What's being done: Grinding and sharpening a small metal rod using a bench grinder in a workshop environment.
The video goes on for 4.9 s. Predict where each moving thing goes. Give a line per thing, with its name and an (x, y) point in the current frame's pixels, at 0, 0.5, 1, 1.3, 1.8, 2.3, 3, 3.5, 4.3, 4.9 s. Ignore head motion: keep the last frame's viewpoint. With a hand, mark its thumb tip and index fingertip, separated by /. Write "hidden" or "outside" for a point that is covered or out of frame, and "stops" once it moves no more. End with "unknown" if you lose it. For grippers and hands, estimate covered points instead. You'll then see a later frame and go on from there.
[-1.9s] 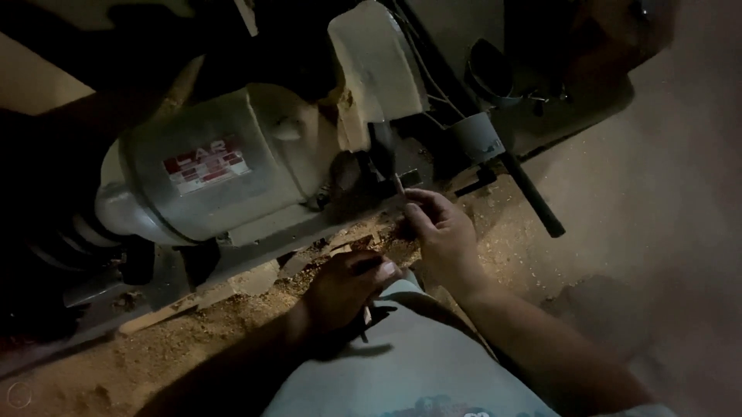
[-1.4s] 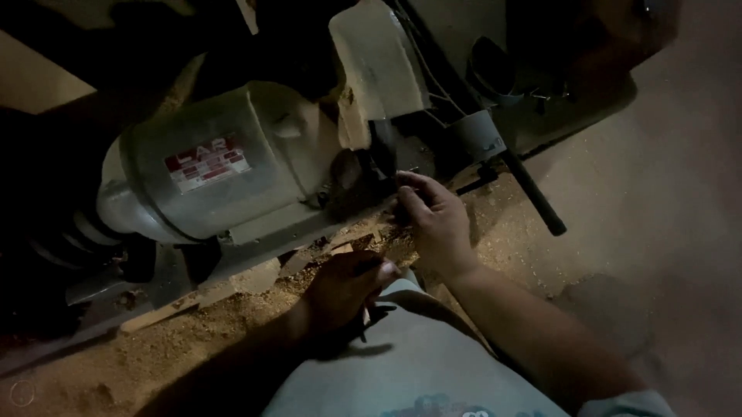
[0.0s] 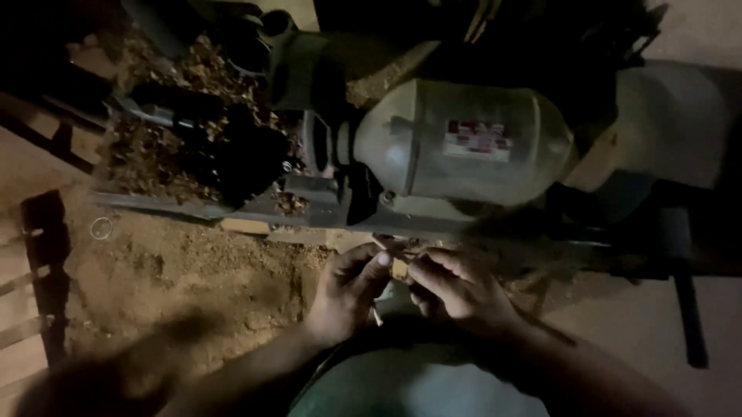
small flat-tipped metal rod: (392, 253) (321, 224) (345, 238) (385, 252) (330, 202) (296, 173) (275, 159) (279, 160) (288, 205) (289, 174)
thin metal rod: (376, 313) (299, 281) (320, 291) (359, 306) hidden hidden (268, 266) (263, 263) hidden hidden
left hand: (386, 259)/(404, 262) (307, 221)/(319, 233) (336, 233)/(346, 247) (360, 253)/(366, 273) (316, 232)/(314, 209) (288, 254)/(301, 225) (287, 225)/(287, 175) (288, 224)/(285, 167) (272, 211)/(276, 188) (255, 180)/(262, 176)
right hand: (413, 262)/(412, 286) (342, 243)/(351, 266) (367, 278)/(367, 257) (412, 273)/(418, 260) (352, 226)/(361, 219) (315, 208)/(320, 207) (287, 169)/(305, 183) (299, 176)/(305, 184) (310, 225)/(308, 201) (314, 183)/(315, 170)

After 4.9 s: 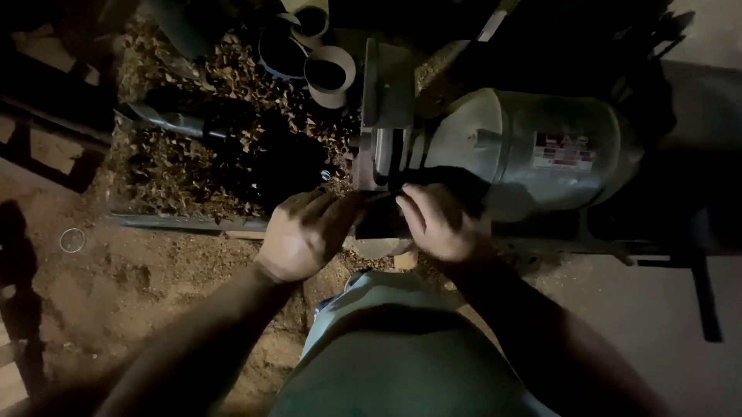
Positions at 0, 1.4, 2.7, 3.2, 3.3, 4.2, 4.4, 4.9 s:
small flat-tipped metal rod: (380, 197) (347, 217) (361, 179) (365, 185) (367, 188) (376, 201) (377, 198) (374, 193)
thin metal rod: hidden (353, 279) (366, 298) (361, 306) (363, 310) (369, 327) (366, 323) (363, 319)
left hand: (354, 207)/(358, 201) (367, 203)/(370, 254) (377, 240)/(372, 198) (379, 244)/(377, 198) (380, 254)/(379, 208) (386, 266)/(380, 210) (387, 260)/(384, 205) (386, 262)/(378, 201)
right hand: (400, 204)/(402, 190) (380, 239)/(372, 216) (387, 210)/(390, 212) (374, 223)/(388, 219) (381, 216)/(387, 215) (388, 228)/(393, 255) (389, 223)/(386, 235) (387, 219)/(387, 233)

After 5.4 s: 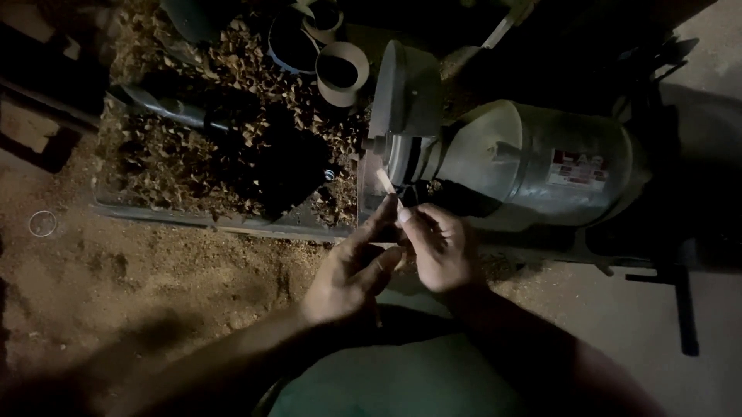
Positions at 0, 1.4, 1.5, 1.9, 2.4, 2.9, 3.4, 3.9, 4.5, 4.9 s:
small flat-tipped metal rod: (391, 190) (402, 283) (409, 266) (391, 265) (377, 264) (375, 249) (392, 207) (387, 203) (377, 191) (380, 195)
thin metal rod: (378, 317) hidden hidden (347, 281) (348, 268) (341, 251) hidden hidden hidden hidden
left hand: (394, 262)/(390, 216) (352, 251)/(365, 253) (323, 242)/(353, 246) (372, 283)/(382, 279) (374, 265)/(380, 265) (374, 241)/(380, 246) (395, 261)/(400, 254) (382, 257)/(387, 219) (373, 250)/(378, 204) (376, 256)/(381, 207)
right hand: (402, 216)/(394, 228) (424, 314)/(415, 314) (429, 301)/(419, 302) (413, 290)/(411, 311) (393, 300)/(404, 291) (399, 282)/(402, 275) (411, 231)/(410, 241) (399, 227)/(408, 238) (385, 209)/(400, 229) (390, 220)/(399, 238)

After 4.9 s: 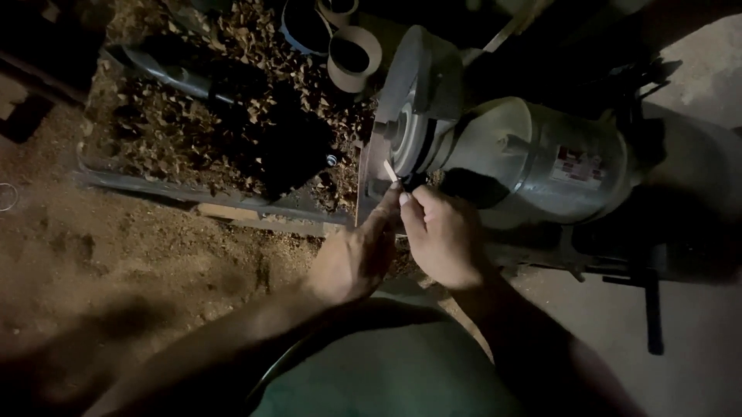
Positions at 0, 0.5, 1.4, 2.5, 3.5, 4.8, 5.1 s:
small flat-tipped metal rod: (394, 178) (404, 193) (392, 207) (408, 190) (398, 171) (411, 225) (402, 238)
left hand: (385, 239)/(393, 191) (386, 252)/(398, 208) (403, 218)/(404, 238) (411, 236)/(412, 199) (401, 215)/(409, 193) (405, 257)/(414, 228) (422, 251)/(424, 279)
right hand: (404, 203)/(409, 223) (414, 228)/(416, 235) (413, 231)/(418, 228) (419, 214)/(425, 216) (406, 198)/(416, 205) (435, 250)/(435, 250) (415, 273)/(416, 266)

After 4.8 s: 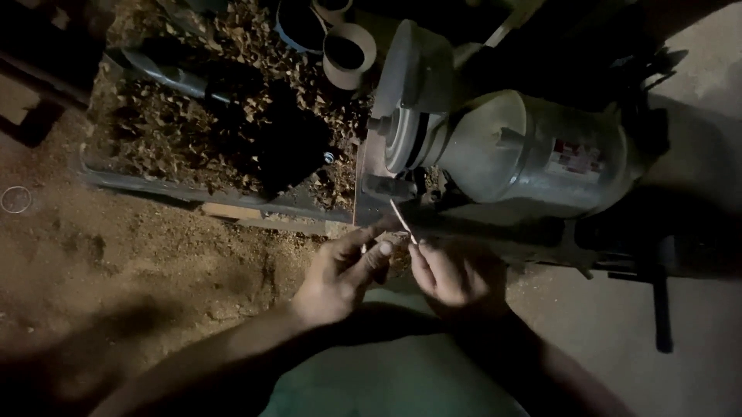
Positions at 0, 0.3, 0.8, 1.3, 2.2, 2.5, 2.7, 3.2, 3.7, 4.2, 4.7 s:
small flat-tipped metal rod: (402, 220) (388, 231) (391, 247) (383, 217) (384, 166) (383, 166) (385, 168) (391, 178) (393, 187) (390, 181) (383, 169)
thin metal rod: (364, 249) (367, 249) hidden hidden hidden hidden hidden (388, 232) (391, 234) (384, 232) (383, 231)
left hand: (392, 250)/(403, 222) (407, 244)/(410, 272) (386, 256)/(385, 288) (348, 197)/(376, 231) (393, 224)/(388, 182) (394, 225)/(392, 180) (396, 228)/(395, 184) (397, 242)/(399, 196) (394, 253)/(397, 207) (386, 245)/(392, 194) (381, 237)/(387, 183)
right hand: (427, 245)/(427, 245) (403, 267)/(403, 260) (403, 258)/(396, 235) (405, 238)/(412, 230) (401, 205)/(416, 204) (410, 202)/(410, 198) (412, 209)/(412, 203) (422, 214)/(421, 212) (408, 208)/(410, 222) (404, 205)/(403, 216) (394, 194)/(391, 209)

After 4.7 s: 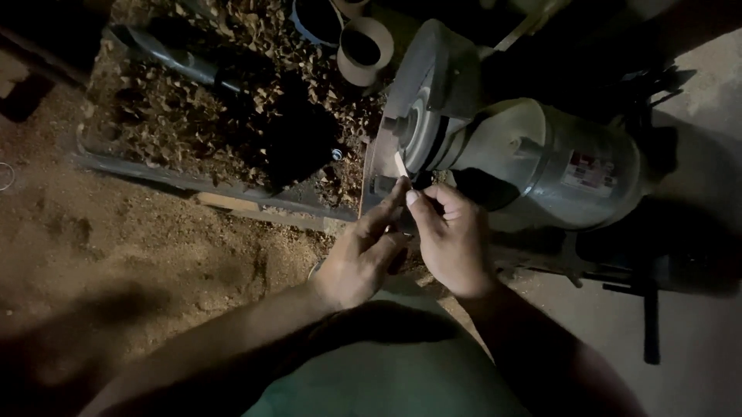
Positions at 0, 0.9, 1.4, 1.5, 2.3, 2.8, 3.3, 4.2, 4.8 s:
small flat-tipped metal rod: (403, 171) (406, 181) (408, 188) (408, 185) (400, 166) (402, 167) (398, 164) (401, 175) (392, 226)
thin metal rod: (400, 235) (397, 233) hidden hidden hidden hidden hidden (392, 231) (366, 242)
left hand: (397, 241)/(405, 186) (398, 250)/(407, 199) (395, 254)/(407, 202) (400, 253)/(412, 198) (397, 236)/(399, 181) (398, 240)/(400, 182) (402, 232)/(405, 174) (401, 244)/(402, 191) (410, 240)/(417, 248)
right hand: (413, 198)/(408, 212) (414, 207)/(416, 215) (418, 218)/(418, 228) (420, 213)/(418, 222) (412, 196)/(424, 213) (412, 194)/(423, 217) (409, 189)/(417, 198) (410, 199)/(411, 210) (409, 254)/(417, 247)

